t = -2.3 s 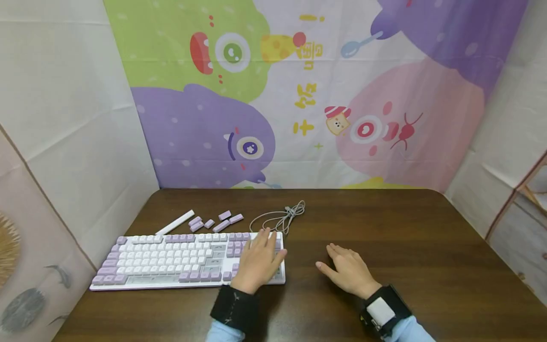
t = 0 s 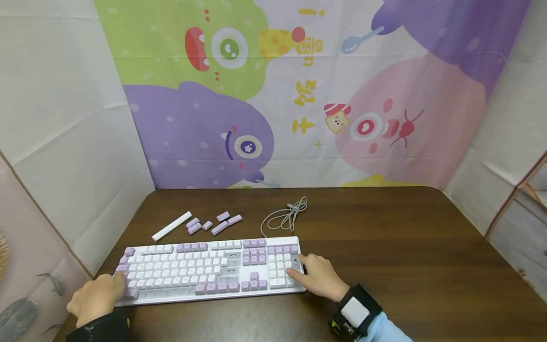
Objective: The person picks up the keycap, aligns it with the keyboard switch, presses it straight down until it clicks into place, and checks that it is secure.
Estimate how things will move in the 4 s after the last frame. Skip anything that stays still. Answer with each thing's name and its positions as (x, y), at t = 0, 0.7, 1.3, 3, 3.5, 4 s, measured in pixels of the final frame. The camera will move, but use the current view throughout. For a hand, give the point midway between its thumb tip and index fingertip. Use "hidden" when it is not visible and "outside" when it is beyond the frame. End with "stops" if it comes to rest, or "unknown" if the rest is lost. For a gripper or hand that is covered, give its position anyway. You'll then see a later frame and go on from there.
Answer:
white and purple keyboard: (209, 271) (211, 271) (243, 274) (285, 282) stops
left hand: (118, 273) (120, 264) (154, 262) (193, 267) (192, 266) unknown
right hand: (289, 263) (289, 259) (320, 258) (365, 264) (363, 264) (363, 282)

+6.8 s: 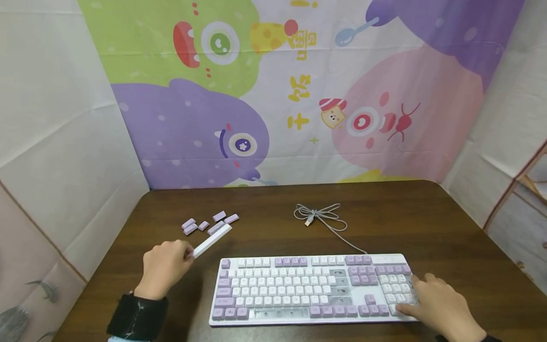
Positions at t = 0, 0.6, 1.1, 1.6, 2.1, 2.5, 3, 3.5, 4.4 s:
white spacebar keycap: (211, 241) (270, 280) (277, 306) stops
left hand: (193, 251) (239, 282) (248, 300) (249, 301) (246, 303) (247, 302) (245, 300) (249, 302) (250, 302)
right hand: (393, 290) (300, 279) (298, 297) (297, 301) (298, 299) (303, 302) stops

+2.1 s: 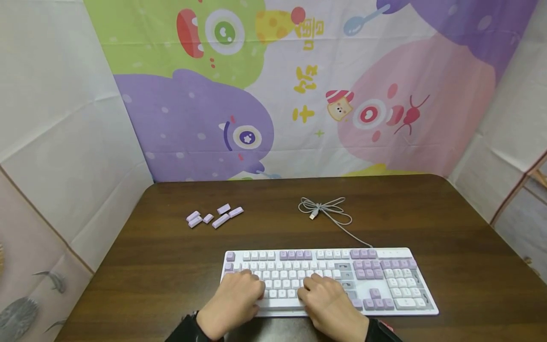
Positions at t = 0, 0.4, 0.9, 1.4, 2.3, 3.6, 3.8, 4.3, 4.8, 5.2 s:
left hand: (252, 296) (252, 295) (250, 293) (254, 295) (255, 295) (257, 294) (259, 293) (263, 295) stops

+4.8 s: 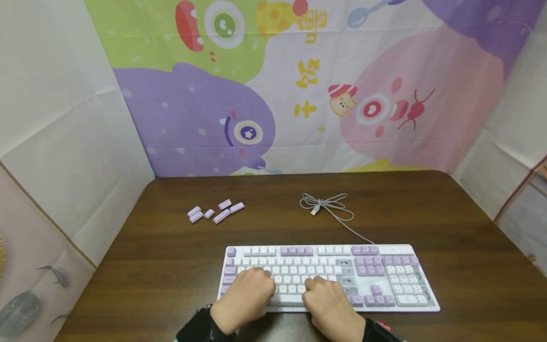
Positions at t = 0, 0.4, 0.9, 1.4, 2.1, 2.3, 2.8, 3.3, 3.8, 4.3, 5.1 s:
long purple shift keycap: (222, 216) (222, 216) (222, 216) (222, 216) (222, 216) (222, 216) (222, 216) (222, 216) (223, 216) (225, 216) (235, 224)
left hand: (261, 291) (261, 294) (263, 295) (261, 293) (261, 293) (262, 293) (261, 292) (220, 215) (217, 216) (217, 218) (228, 225)
right hand: (310, 297) (305, 297) (304, 298) (306, 300) (383, 277) (404, 282) (405, 290) stops

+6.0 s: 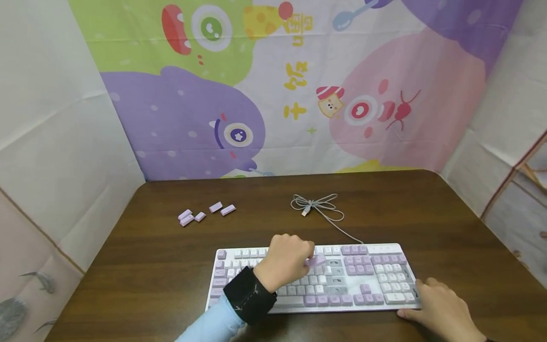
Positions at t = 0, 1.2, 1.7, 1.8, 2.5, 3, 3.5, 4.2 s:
long purple shift keycap: (315, 261) (338, 288) stops
left hand: (303, 255) (323, 278) stops
right hand: (395, 291) (335, 301) (334, 301) (335, 299) (336, 303) (337, 305) (337, 305) (337, 299)

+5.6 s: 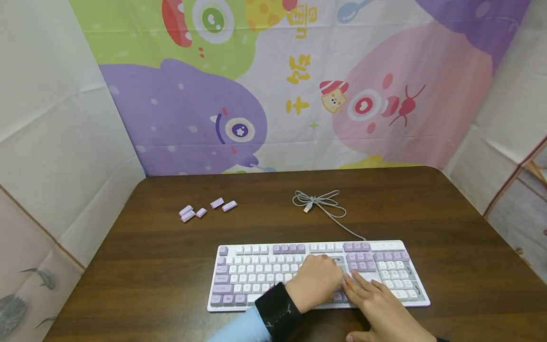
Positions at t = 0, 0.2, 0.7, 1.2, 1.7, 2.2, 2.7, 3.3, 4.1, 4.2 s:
left hand: (327, 278) (330, 287) (331, 288) (330, 288) (327, 291) (326, 289) (293, 259) (227, 207) stops
right hand: (337, 303) (337, 304) (341, 304) (341, 299) (383, 281) (397, 284) stops

